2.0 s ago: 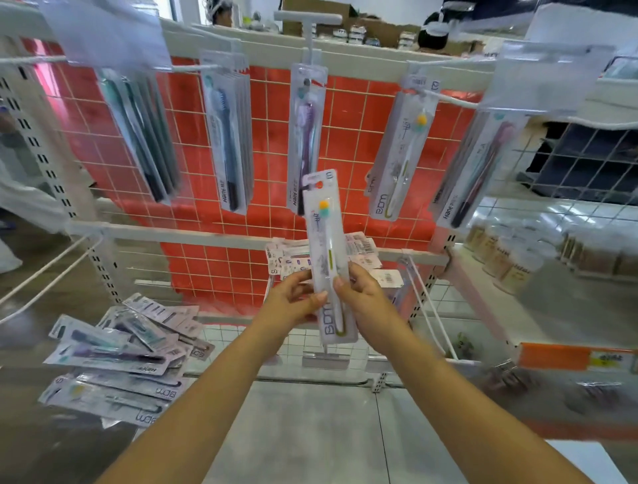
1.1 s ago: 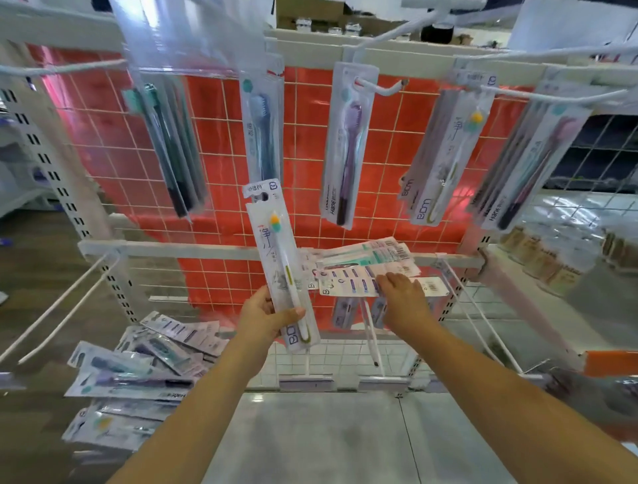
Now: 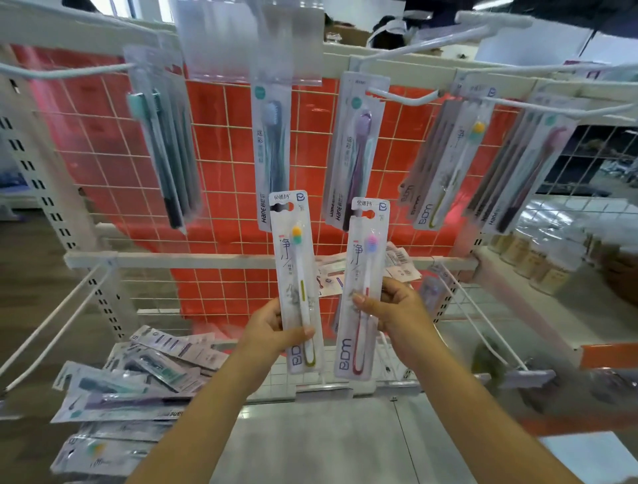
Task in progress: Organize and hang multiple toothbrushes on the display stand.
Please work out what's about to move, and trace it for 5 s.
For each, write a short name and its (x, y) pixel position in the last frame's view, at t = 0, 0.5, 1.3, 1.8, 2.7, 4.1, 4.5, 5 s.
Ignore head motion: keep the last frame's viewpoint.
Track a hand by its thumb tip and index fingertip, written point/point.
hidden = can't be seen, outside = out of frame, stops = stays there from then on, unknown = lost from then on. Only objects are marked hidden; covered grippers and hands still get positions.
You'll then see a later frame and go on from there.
white BDM toothbrush pack with yellow-green bristles: (296, 282) (288, 299) (358, 310) (427, 354) outside outside outside (357, 426)
red-trimmed BDM toothbrush pack with pink-blue bristles: (362, 289) (350, 311) (422, 327) (523, 378) outside outside outside (401, 457)
left hand: (312, 333)/(310, 306) (302, 351)/(301, 323) (374, 363)/(371, 332) (454, 427)/(443, 381) outside outside outside (366, 464)/(366, 447)
right hand: (351, 296)/(353, 279) (340, 317)/(341, 299) (422, 325)/(411, 308) (507, 369)/(494, 349) outside outside outside (394, 430)/(391, 426)

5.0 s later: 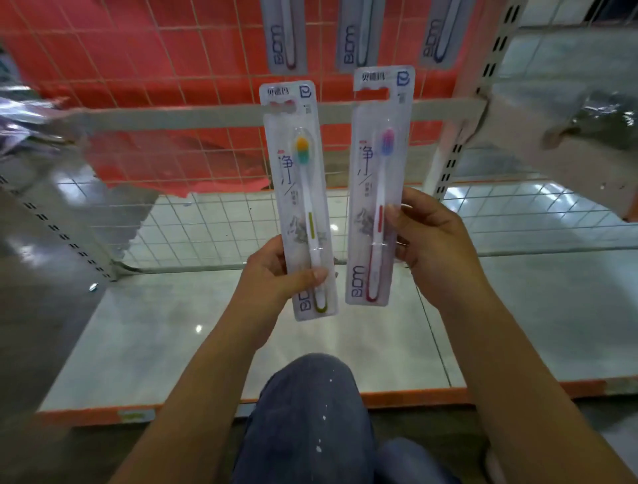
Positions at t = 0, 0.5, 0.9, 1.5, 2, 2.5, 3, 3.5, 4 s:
white BDM toothbrush pack with yellow-green bristles: (301, 203) (274, 95) (217, 62) (206, 62) (212, 87) (219, 87) (260, 37) (306, 68) (313, 64)
red-trimmed BDM toothbrush pack with pink-blue bristles: (377, 190) (387, 84) (347, 31) outside outside outside outside stops
left hand: (322, 273)/(321, 241) (307, 199)/(314, 157) (268, 157)/(261, 122) (259, 143)/(250, 112) (259, 156)/(254, 140) (257, 153)/(253, 133) (293, 111)/(285, 82) (338, 136)/(326, 106) (332, 137)/(328, 103)
right hand: (383, 208)/(372, 189) (396, 105)/(382, 83) (357, 40)/(341, 16) outside outside outside (323, 9)/outside (317, 95)/(311, 79) (320, 112)/(314, 92)

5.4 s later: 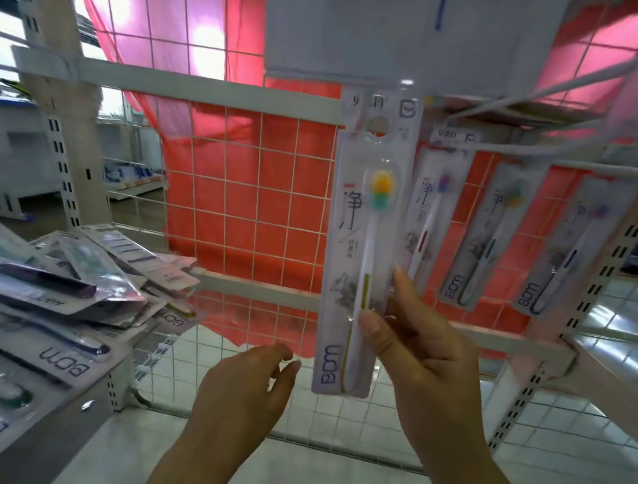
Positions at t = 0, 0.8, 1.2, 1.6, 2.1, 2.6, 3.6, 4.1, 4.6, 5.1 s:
white BDM toothbrush pack with yellow-green bristles: (366, 245) (349, 210) (343, 191) stops
Hane pink and black toothbrush pack: hidden hidden hidden (487, 86) (487, 86) (487, 86) (468, 116) (465, 126) (481, 123) (562, 39)
white BDM toothbrush pack with yellow-green bristles: hidden hidden hidden hidden hidden (496, 10) (496, 10) (496, 10) (543, 41) outside
left hand: (303, 344)/(305, 333) (326, 338)/(324, 341) (317, 399)/(305, 387) outside unknown
right hand: (368, 326)/(388, 254) (351, 232)/(372, 213) (331, 364)/(326, 350) outside unknown

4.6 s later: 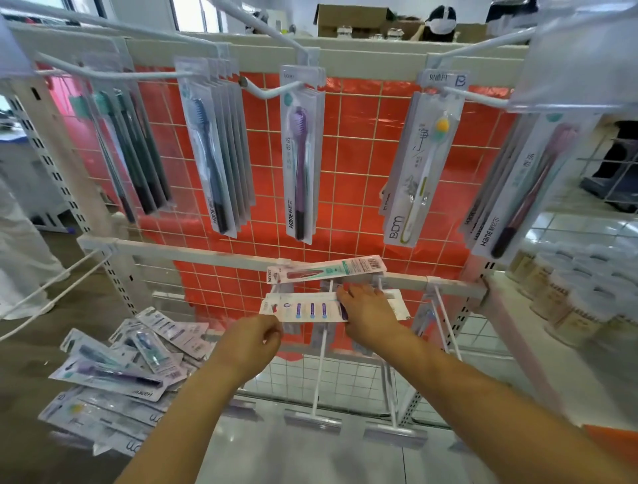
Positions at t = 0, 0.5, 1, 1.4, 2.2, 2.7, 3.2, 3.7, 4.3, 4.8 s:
Hane pink and black toothbrush pack: (332, 307) (336, 316) (336, 295) (324, 308) (273, 301) (270, 306) (269, 358) (276, 451) (407, 353) (621, 247)
white BDM toothbrush pack with yellow-green bristles: (337, 302) (333, 309) (372, 287) (357, 301) (366, 302) (386, 364) outside outside (566, 467) outside
left hand: (275, 328)/(283, 334) (263, 325)/(275, 325) (352, 344)/(333, 305) (343, 350)/(328, 308) (296, 346)/(285, 319) (297, 361)/(287, 328) (272, 417)/(284, 382) outside/(297, 475) (402, 412)/(413, 376) (571, 333)/(593, 297)
right hand: (346, 316)/(338, 285) (340, 337)/(338, 324) (328, 326)/(304, 304) (323, 312)/(308, 307) (333, 331)/(316, 300) (348, 379)/(338, 330) (316, 479)/(317, 411) outside (466, 468)/(446, 418) (607, 382)/(537, 334)

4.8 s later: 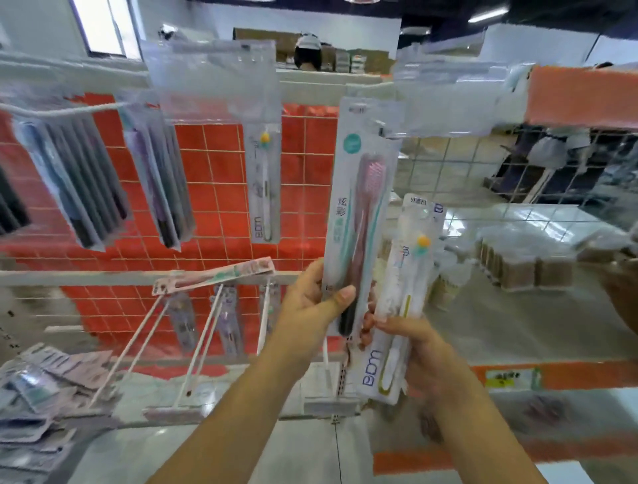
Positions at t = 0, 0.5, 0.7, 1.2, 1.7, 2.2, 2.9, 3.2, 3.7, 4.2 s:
Hane pink and black toothbrush pack: (359, 220) (381, 224) (367, 208) (355, 197) (354, 182) stops
white BDM toothbrush pack with yellow-green bristles: (401, 299) (398, 292) (396, 291) (394, 297) (360, 320) (248, 335) (223, 308) (270, 240) (231, 216) (269, 188)
left hand: (349, 290)/(354, 260) (378, 277)/(383, 250) (366, 245)/(360, 236) (355, 223)/(349, 212) (297, 326)/(300, 324) (182, 343)/(193, 333) (180, 357)/(194, 342) (206, 352)/(214, 337) (215, 361)/(225, 338) (221, 345)/(232, 325)
right hand: (365, 321)/(350, 299) (374, 323)/(355, 303) (372, 319)/(356, 306) (372, 326)/(354, 314) (337, 349)/(322, 333) (216, 375)/(215, 354) (193, 326)/(195, 322) (239, 249)/(249, 251) (198, 229)/(208, 228) (244, 194)/(252, 197)

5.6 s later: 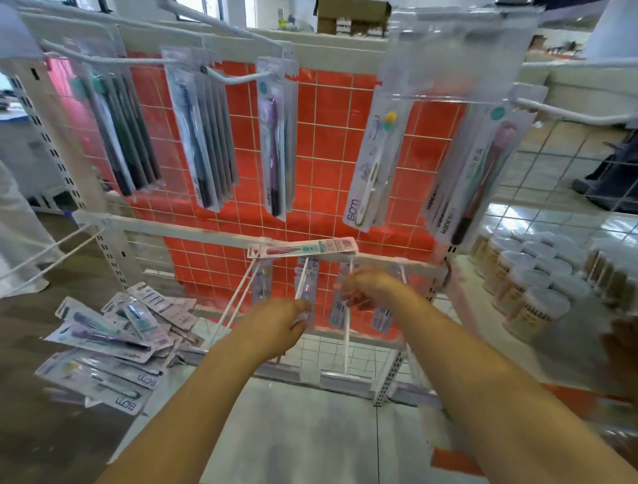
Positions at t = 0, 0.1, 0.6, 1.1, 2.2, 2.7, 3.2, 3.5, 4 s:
Hane pink and black toothbrush pack: (304, 248) (304, 248) (302, 247) (304, 250) (317, 248) (345, 238) (406, 249) (437, 252) (514, 208)
left hand: (308, 313)/(316, 296) (300, 306)/(305, 295) (259, 279)/(263, 273) (256, 301)/(262, 295) (254, 307)/(258, 306) (276, 298)/(282, 297) (341, 304)/(348, 299) (376, 314)/(380, 312) (393, 314)/(395, 309)
right hand: (336, 291)/(340, 291) (333, 288)/(335, 286) (303, 261)/(298, 263) (310, 262)/(304, 234) (314, 259)/(307, 254) (340, 256)/(336, 249) (404, 268)/(397, 257) (441, 270)/(438, 262) (524, 245)/(525, 234)

